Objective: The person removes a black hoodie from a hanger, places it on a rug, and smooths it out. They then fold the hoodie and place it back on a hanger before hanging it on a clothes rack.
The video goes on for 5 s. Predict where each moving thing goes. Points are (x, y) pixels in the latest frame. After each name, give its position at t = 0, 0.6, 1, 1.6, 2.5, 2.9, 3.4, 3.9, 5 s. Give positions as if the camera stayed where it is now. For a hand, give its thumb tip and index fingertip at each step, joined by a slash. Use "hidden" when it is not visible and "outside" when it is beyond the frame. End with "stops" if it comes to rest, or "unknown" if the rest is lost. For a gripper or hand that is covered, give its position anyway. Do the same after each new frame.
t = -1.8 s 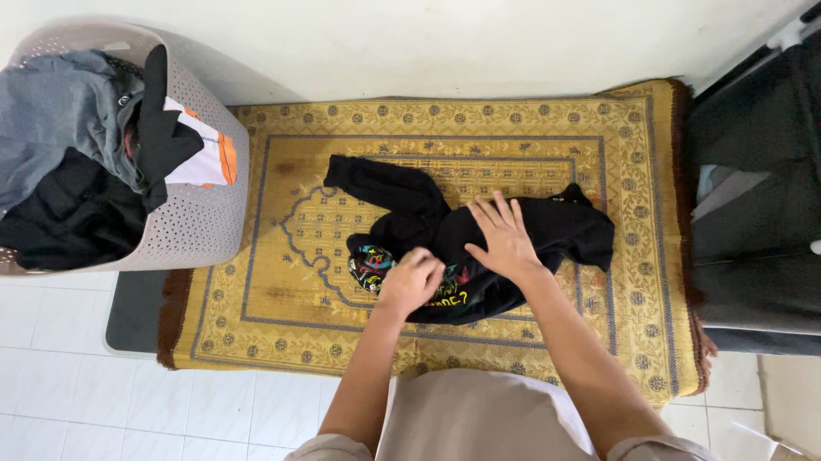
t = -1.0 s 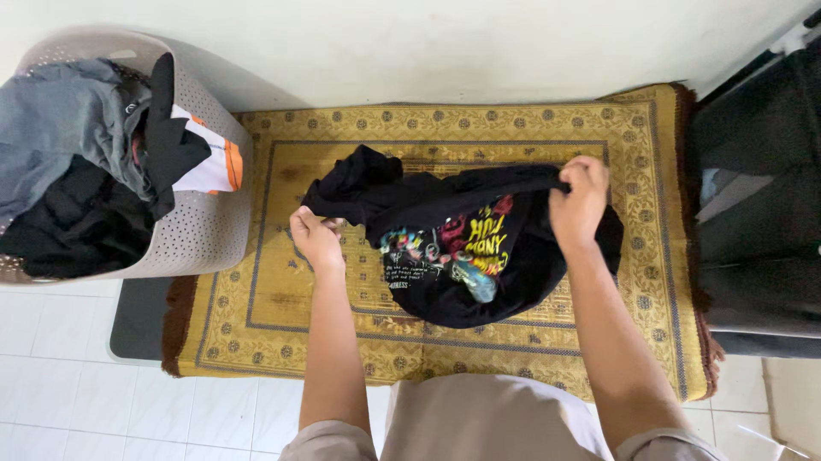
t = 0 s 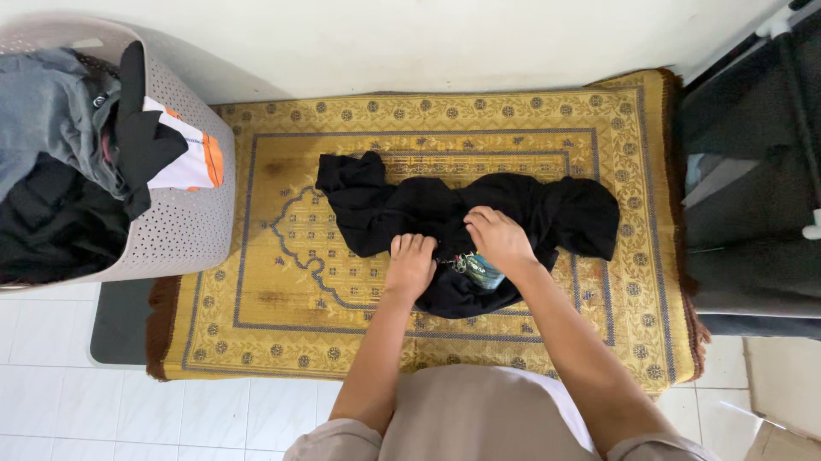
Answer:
left hand: (433, 261)/(433, 244) (401, 252)/(391, 237) (427, 232)/(418, 232) (438, 245)/(409, 205) (377, 212)/(393, 205) (388, 205)/(403, 199) (398, 230)/(398, 203) (411, 211)/(399, 197) (390, 201)/(391, 199)
right hand: (470, 229)/(469, 221) (465, 238)/(468, 235) (488, 196)/(500, 186) (470, 209)/(469, 212) (480, 208)/(496, 186) (446, 245)/(456, 229) (492, 202)/(486, 204) (500, 189)/(507, 201) (446, 233)/(455, 228)

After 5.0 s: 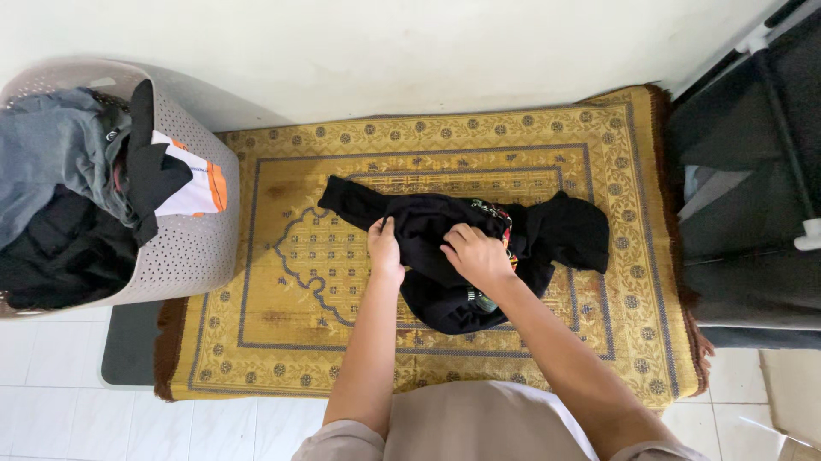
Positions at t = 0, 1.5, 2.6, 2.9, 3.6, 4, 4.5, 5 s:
left hand: (389, 219)/(390, 217) (446, 240)/(439, 227) (409, 209)/(409, 205) (432, 244)/(433, 221) (371, 209)/(375, 211) (401, 221)/(404, 224) (408, 229)/(394, 213) (395, 237)/(388, 220)
right hand: (442, 249)/(451, 243) (462, 219)/(463, 217) (448, 246)/(454, 240) (450, 232)/(456, 229) (469, 220)/(472, 213) (450, 242)/(433, 226) (441, 221)/(442, 216) (470, 214)/(471, 213)

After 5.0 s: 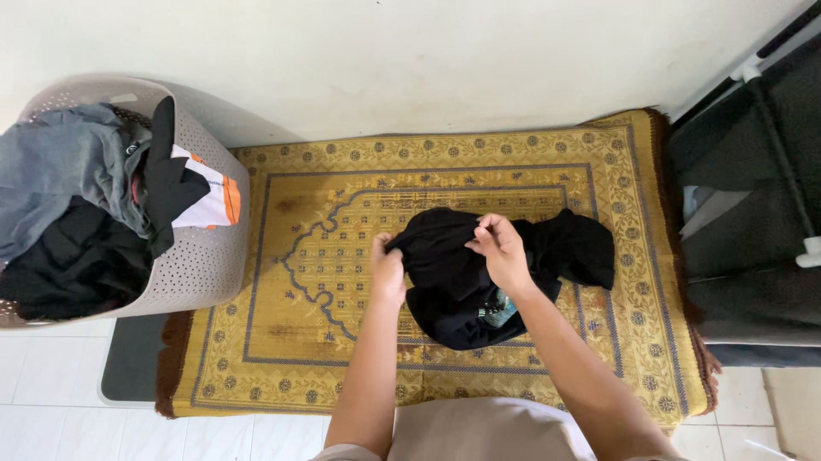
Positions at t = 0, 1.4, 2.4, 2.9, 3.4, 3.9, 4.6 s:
left hand: (403, 251)/(396, 235) (421, 227)/(423, 233) (411, 231)/(414, 243) (446, 251)/(415, 236) (433, 267)/(423, 237) (416, 244)/(425, 250) (382, 244)/(368, 239)
right hand: (478, 229)/(478, 228) (462, 251)/(479, 227) (446, 263)/(463, 250) (460, 254)/(458, 246) (448, 256)/(457, 252) (470, 237)/(472, 231) (515, 216)/(517, 215)

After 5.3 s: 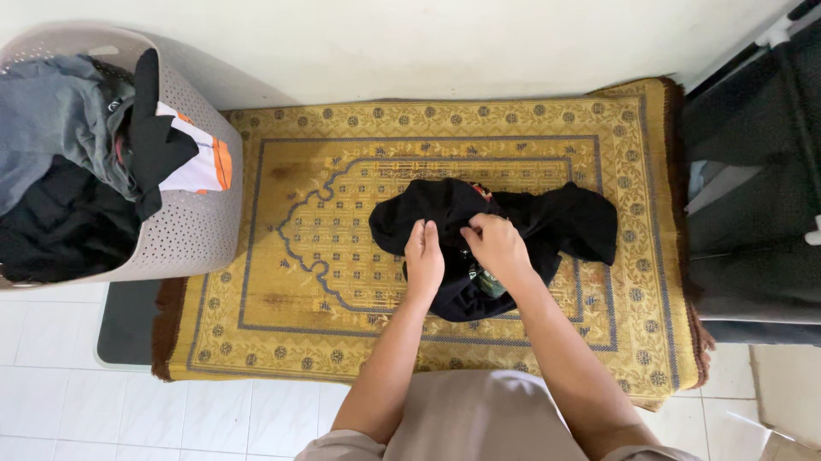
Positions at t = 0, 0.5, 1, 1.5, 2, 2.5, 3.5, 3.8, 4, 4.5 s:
black hoodie with colorful print: (480, 243) (489, 255) (497, 252) (492, 254) (481, 257) (476, 252) (465, 249) stops
left hand: (430, 223)/(436, 228) (407, 229)/(421, 226) (424, 242)/(436, 232) (433, 248)/(417, 232) (412, 237)/(410, 232) (434, 243)/(423, 229) (426, 242)/(423, 222) (414, 227)/(412, 222) (414, 231)/(411, 231) (411, 249)/(406, 249)
right hand: (462, 228)/(472, 226) (483, 225)/(478, 220) (485, 229)/(472, 227) (465, 240)/(463, 231) (460, 224)/(451, 230) (450, 220)/(456, 224) (456, 220)/(449, 211) (465, 211)/(463, 204) (463, 216)/(463, 210) (434, 232)/(435, 216)

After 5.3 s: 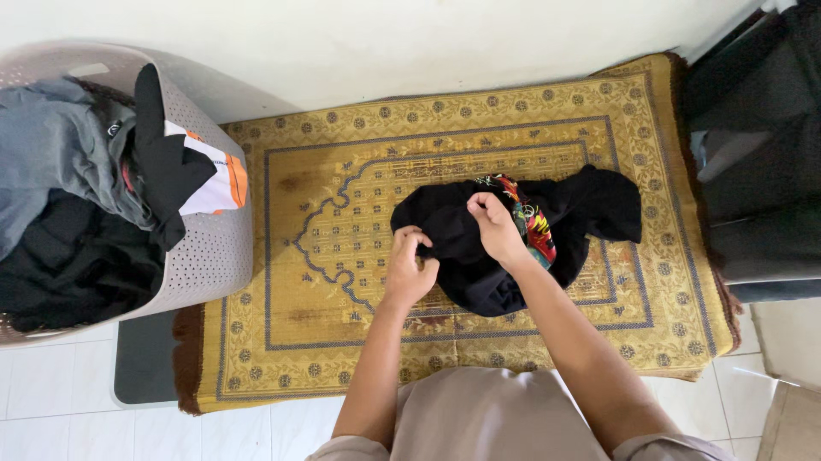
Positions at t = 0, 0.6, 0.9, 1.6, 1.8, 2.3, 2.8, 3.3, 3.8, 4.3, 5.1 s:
black hoodie with colorful print: (498, 238) (498, 240) (500, 239) (499, 240) (499, 240) (497, 239) (494, 241) (496, 247) (496, 251) (498, 256) (504, 268)
left hand: (428, 258)/(427, 243) (408, 217)/(422, 227) (409, 219)/(426, 217) (447, 248)/(412, 217) (429, 238)/(422, 228) (380, 229)/(386, 220) (392, 242)/(386, 245) (445, 263)/(428, 232) (351, 272)/(341, 258) (428, 234)/(405, 223) (442, 293)/(443, 274)
right hand: (471, 206)/(469, 206) (455, 239)/(463, 199) (467, 224)/(476, 198) (464, 209)/(456, 213) (466, 209)/(458, 214) (446, 243)/(448, 219) (459, 238)/(463, 232) (538, 233)/(539, 217) (631, 239)/(622, 252) (542, 234)/(541, 214) (532, 261)/(536, 258)

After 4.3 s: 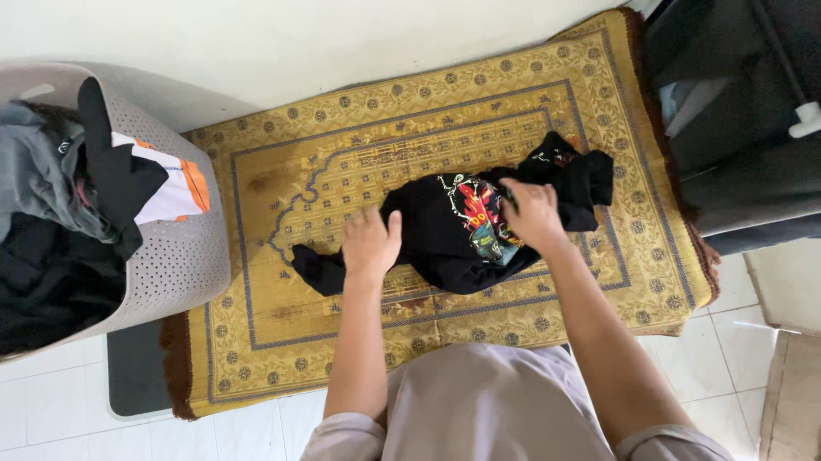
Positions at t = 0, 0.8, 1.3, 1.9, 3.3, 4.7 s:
black hoodie with colorful print: (459, 230) (464, 242) (464, 249) (460, 247) (504, 251) (495, 276)
left hand: (393, 216)/(371, 209) (416, 274)/(414, 255) (417, 304)/(403, 295) (404, 266)/(392, 260) (542, 331)/(530, 310) (710, 266)/(708, 250)
right hand: (508, 205)/(505, 185) (501, 233)/(506, 230) (523, 257)/(529, 250) (485, 258)/(496, 245) (668, 280)/(657, 271) (754, 270)/(748, 263)

